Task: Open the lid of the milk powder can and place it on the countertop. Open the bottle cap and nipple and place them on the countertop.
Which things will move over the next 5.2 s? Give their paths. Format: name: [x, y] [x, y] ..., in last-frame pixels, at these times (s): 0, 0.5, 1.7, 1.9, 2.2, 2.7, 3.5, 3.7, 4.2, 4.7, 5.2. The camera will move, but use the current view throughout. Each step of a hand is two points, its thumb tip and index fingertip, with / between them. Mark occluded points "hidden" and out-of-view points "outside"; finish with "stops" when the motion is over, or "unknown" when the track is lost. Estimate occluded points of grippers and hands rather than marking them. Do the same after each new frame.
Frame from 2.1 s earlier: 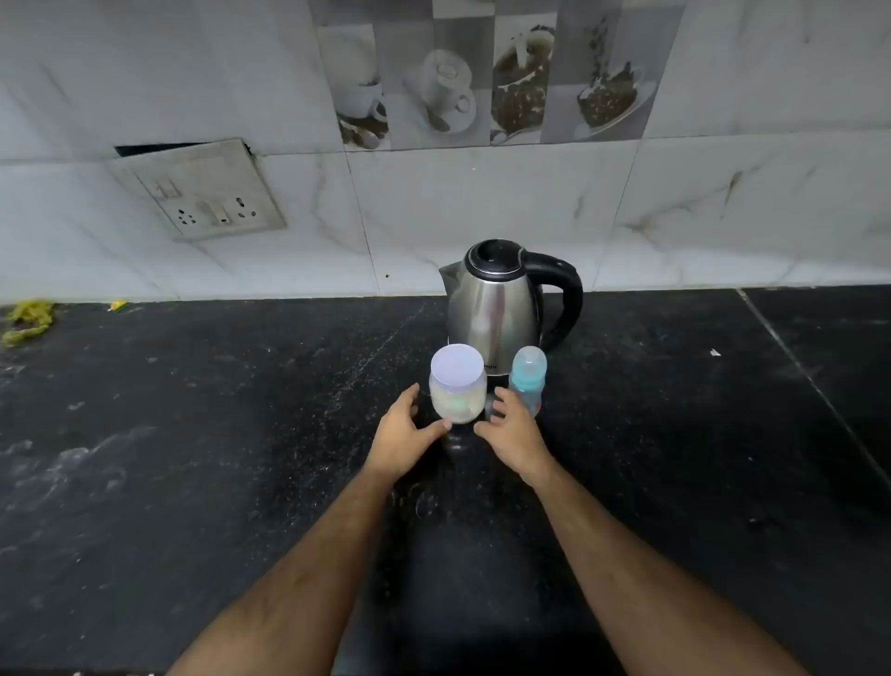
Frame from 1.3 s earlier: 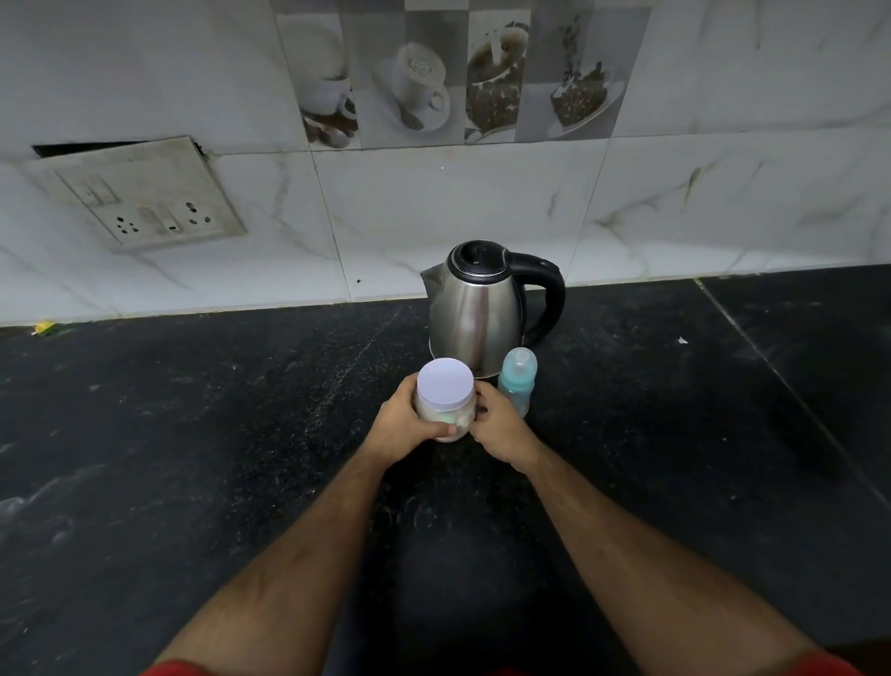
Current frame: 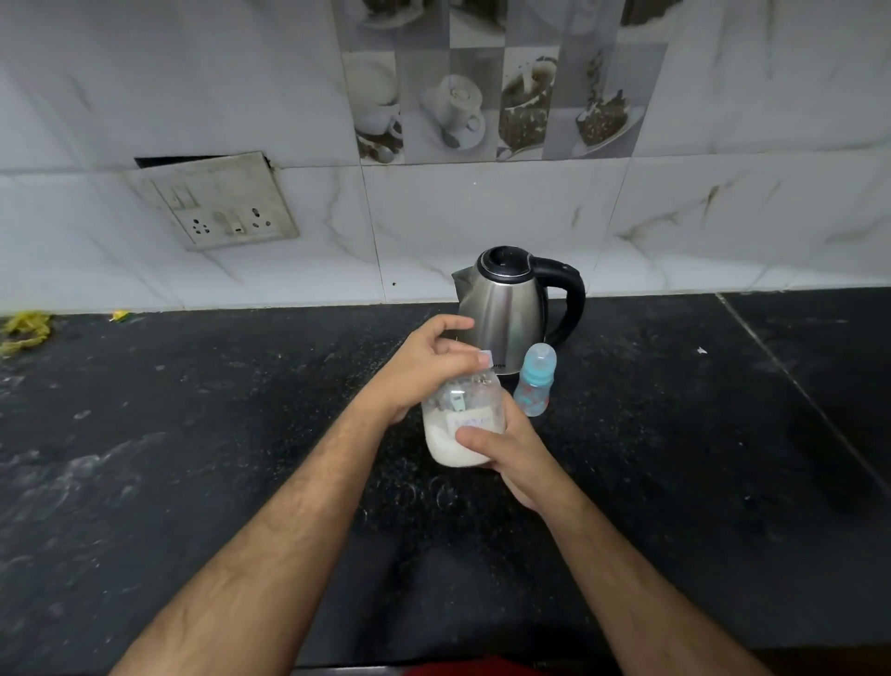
clear milk powder jar: [464, 421] [458, 411] [467, 415] [451, 424] [457, 415] [462, 406] [449, 416] [441, 421] [395, 416] stops
lavender jar lid: [471, 360] [454, 352] [456, 365] [436, 371] [442, 370] [376, 402] [340, 429] stops
mint green measuring spoon: hidden hidden hidden hidden hidden [463, 381] [450, 395] [441, 400] [392, 401] stops
left hand: [488, 362]/[477, 328] [480, 357]/[461, 341] [437, 383]/[411, 336] [463, 389]/[438, 329] [469, 390]/[447, 340] [376, 383]/[379, 392] [339, 425]/[309, 414] [368, 418]/[367, 413] [369, 437]/[374, 415] [362, 431]/[362, 415] [424, 468]/[426, 458]
right hand: [446, 434]/[459, 387] [428, 433]/[465, 370] [446, 441]/[479, 377] [430, 451]/[460, 384] [431, 446]/[466, 379] [443, 437]/[475, 381] [432, 447]/[462, 396] [425, 456]/[454, 402] [378, 450]/[403, 400] [379, 448]/[412, 390] [463, 464]/[479, 438]

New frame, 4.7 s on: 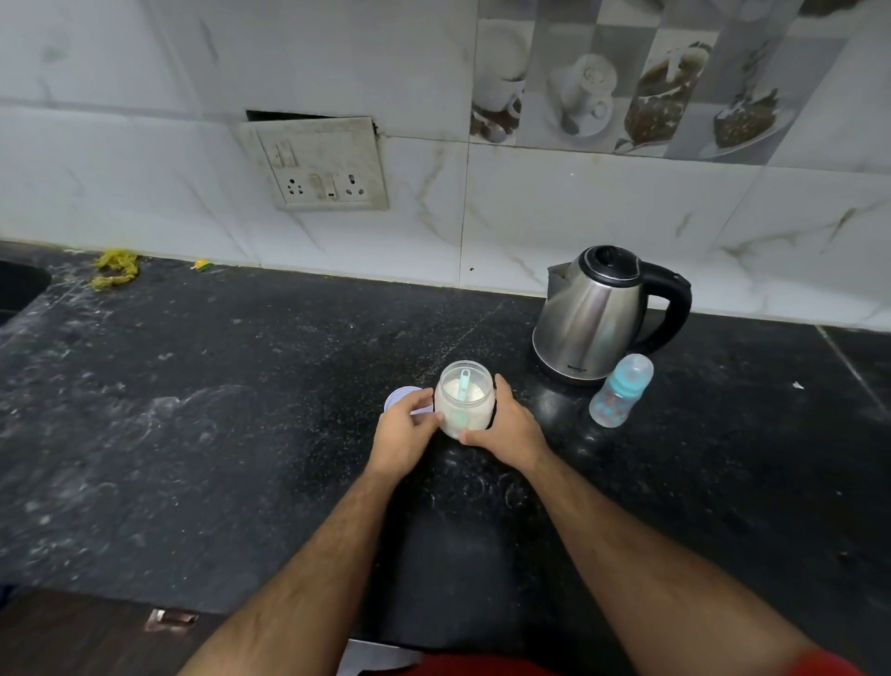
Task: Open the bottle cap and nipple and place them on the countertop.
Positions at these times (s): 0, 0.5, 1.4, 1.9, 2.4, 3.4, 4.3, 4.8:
clear baby bottle: [613, 406] [613, 406] [615, 410] [635, 441] [657, 492] [677, 499] [728, 489] [699, 471]
clear bottle cap: [633, 369] [633, 369] [633, 369] [652, 396] [675, 433] [674, 405] [653, 430] hidden
bottle nipple with turquoise ring: [626, 385] [626, 385] [628, 385] [650, 413] [676, 456] [695, 455] [751, 446] [730, 413]
left hand: [440, 416]/[442, 399] [502, 464]/[507, 454] [620, 410]/[605, 371] [646, 429]/[639, 401] [677, 449]/[666, 415] [675, 410]/[657, 383] [658, 444]/[639, 397] [762, 433]/[762, 422]
right hand: [457, 436]/[491, 382] [542, 466]/[557, 442] [624, 416]/[627, 387] [627, 446]/[639, 414] [652, 490]/[659, 457] [671, 496]/[689, 464] [720, 480]/[749, 453] [707, 465]/[696, 431]

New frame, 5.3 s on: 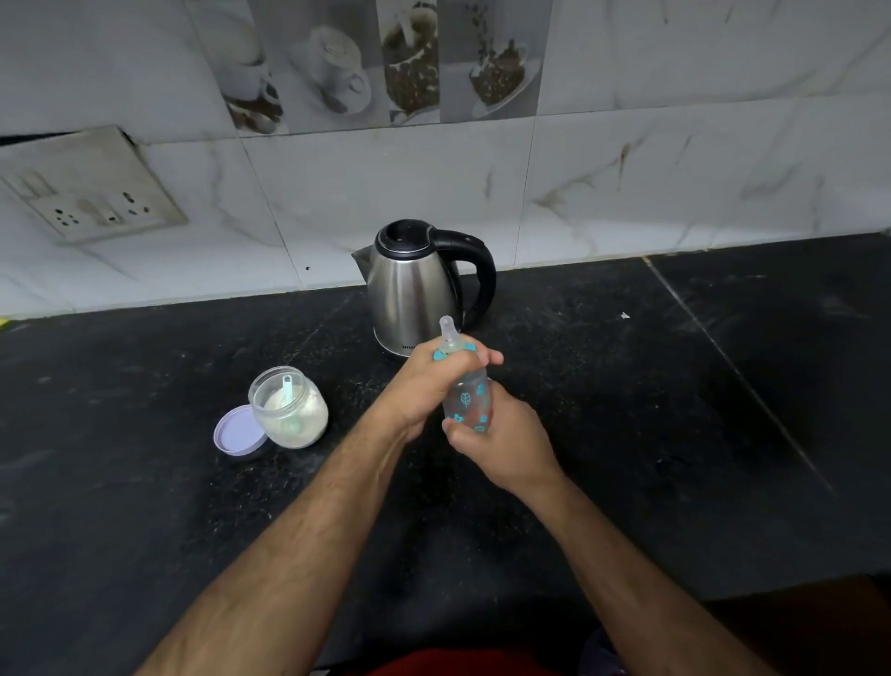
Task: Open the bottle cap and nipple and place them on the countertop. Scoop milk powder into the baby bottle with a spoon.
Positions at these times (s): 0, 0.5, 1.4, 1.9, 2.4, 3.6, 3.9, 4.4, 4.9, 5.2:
clear baby bottle: [468, 400] [472, 407] [473, 398] [472, 402] [457, 408] [532, 407] [525, 411] [443, 432] [366, 430] [365, 431]
bottle nipple with turquoise ring: [454, 347] [462, 351] [462, 353] [459, 360] [433, 362] [440, 398] stops
left hand: [483, 356]/[495, 358] [460, 353]/[480, 347] [456, 354]/[466, 346] [449, 367]/[466, 351] [454, 365]/[452, 339] [447, 411]/[434, 382] [448, 419]/[431, 382] [412, 461]/[425, 438] [342, 465]/[355, 438] [330, 461]/[335, 442]
right hand: [446, 423]/[460, 407] [456, 422]/[455, 418] [454, 420]/[472, 406] [452, 425]/[480, 405] [438, 434]/[463, 412] [509, 432]/[531, 398] [502, 438]/[525, 399] [429, 463]/[441, 423] [352, 456]/[369, 424] [356, 465]/[379, 409]

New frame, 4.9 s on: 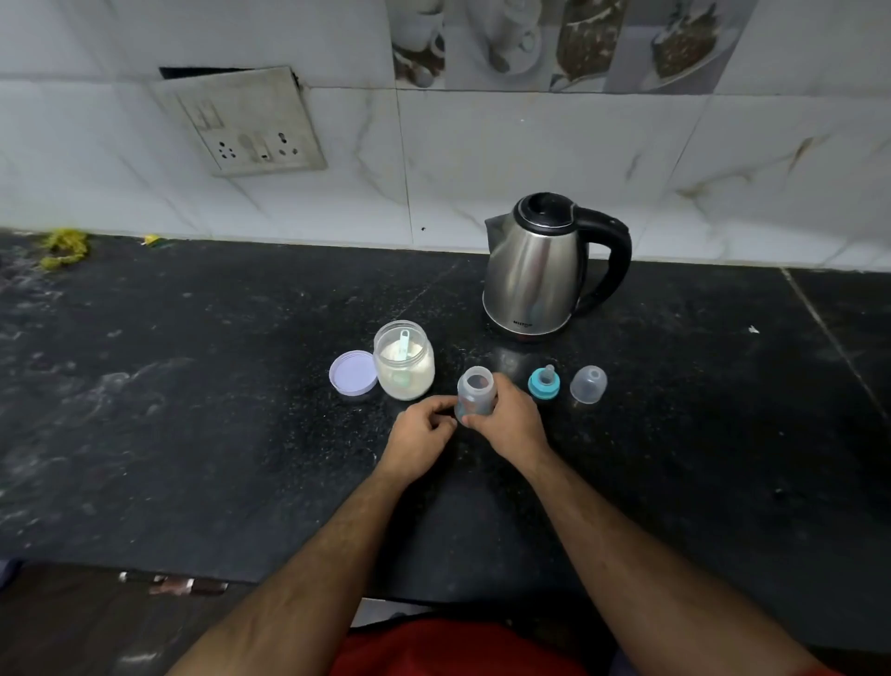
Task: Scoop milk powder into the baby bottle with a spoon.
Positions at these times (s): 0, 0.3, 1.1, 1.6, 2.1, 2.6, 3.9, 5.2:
clear milk powder jar: [404, 362] [404, 362] [405, 358] [418, 356] [416, 354] [419, 353] [420, 352] [412, 359]
mint green measuring spoon: [402, 344] [402, 344] [408, 347] [413, 347] [417, 347] [421, 355] [440, 342] [496, 366]
left hand: [450, 424]/[465, 401] [438, 418]/[443, 401] [426, 377]/[400, 324] [434, 380]/[412, 327] [432, 384]/[414, 328] [437, 381]/[418, 327] [437, 379]/[417, 325] [444, 417]/[434, 395]
right hand: [460, 418]/[478, 391] [463, 427]/[488, 378] [410, 326]/[400, 329] [429, 334]/[433, 340] [434, 331]/[429, 331] [435, 338]/[431, 338] [465, 347]/[460, 342] [529, 373]/[521, 372]

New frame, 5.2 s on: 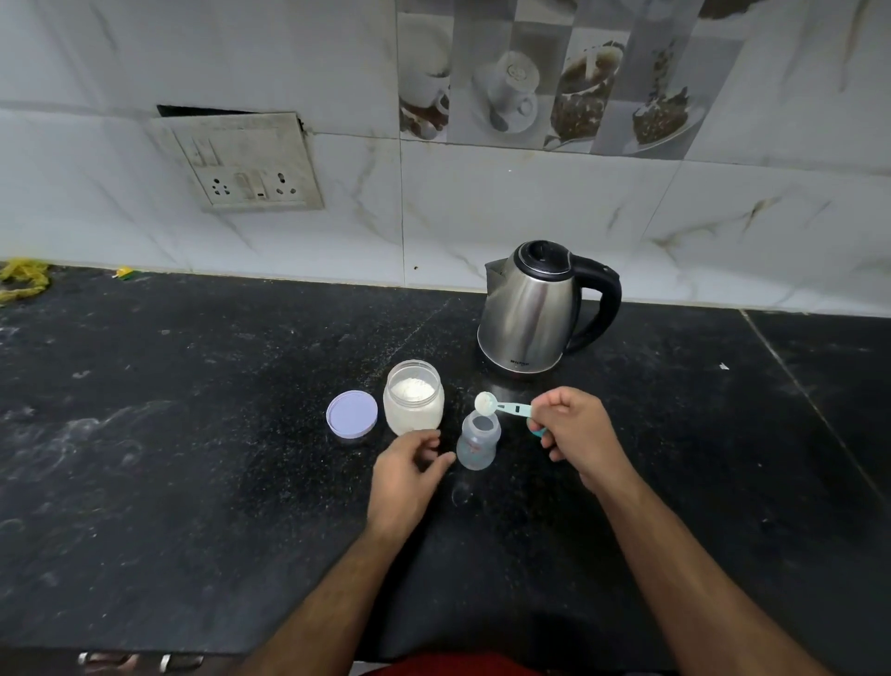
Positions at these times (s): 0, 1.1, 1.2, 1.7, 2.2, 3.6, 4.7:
mint green measuring spoon: [503, 407] [495, 421] [496, 422] [496, 423] [494, 391] [400, 387] [400, 387]
left hand: [451, 460]/[441, 437] [490, 451]/[477, 414] [490, 451]/[479, 414] [488, 451]/[474, 414] [458, 446]/[446, 429] [395, 421]/[386, 391] [419, 462]/[411, 438]
right hand: [538, 414]/[531, 414] [526, 437]/[520, 433] [525, 439]/[519, 435] [526, 439]/[519, 432] [528, 395]/[523, 393] [447, 395]/[438, 396] [486, 370]/[471, 364]

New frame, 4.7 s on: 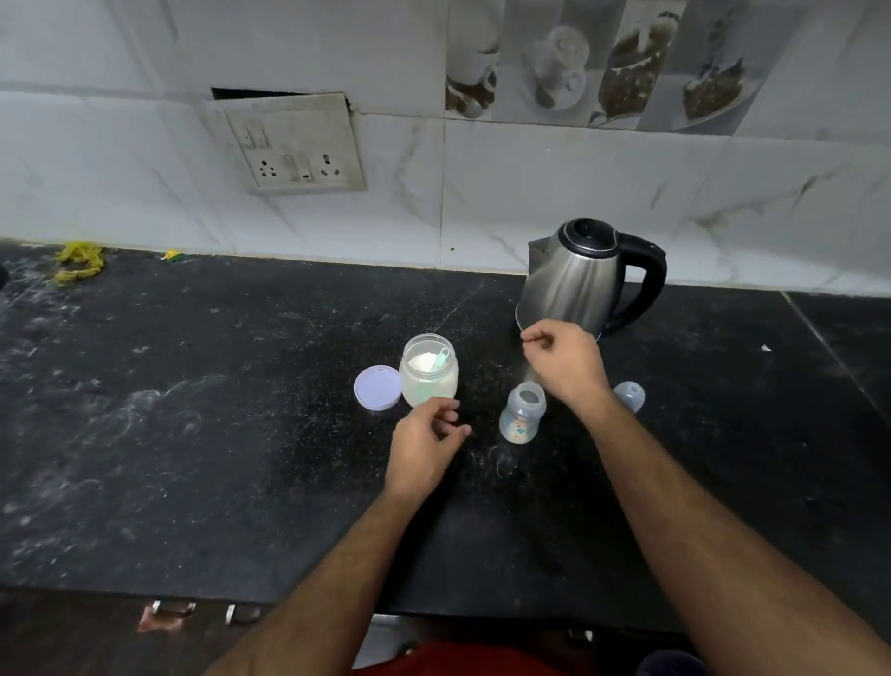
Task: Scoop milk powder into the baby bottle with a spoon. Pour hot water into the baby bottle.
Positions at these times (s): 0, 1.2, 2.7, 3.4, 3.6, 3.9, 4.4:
clear baby bottle: [522, 414] [529, 394] [533, 396] [509, 438] [509, 449] [507, 450] [518, 453]
steel kettle with black handle: [574, 283] [574, 283] [652, 273] [647, 448] [643, 460] [645, 466] [660, 458]
left hand: [467, 433]/[458, 410] [550, 415]/[530, 381] [553, 415]/[525, 386] [526, 461]/[507, 414] [526, 473]/[504, 428] [521, 475]/[505, 431] [530, 478]/[520, 433]
right hand: [533, 345]/[518, 338] [624, 303]/[651, 274] [730, 267]/[740, 266] [729, 436]/[732, 423] [727, 440]/[727, 433] [723, 426]/[728, 428] [715, 402]/[735, 412]

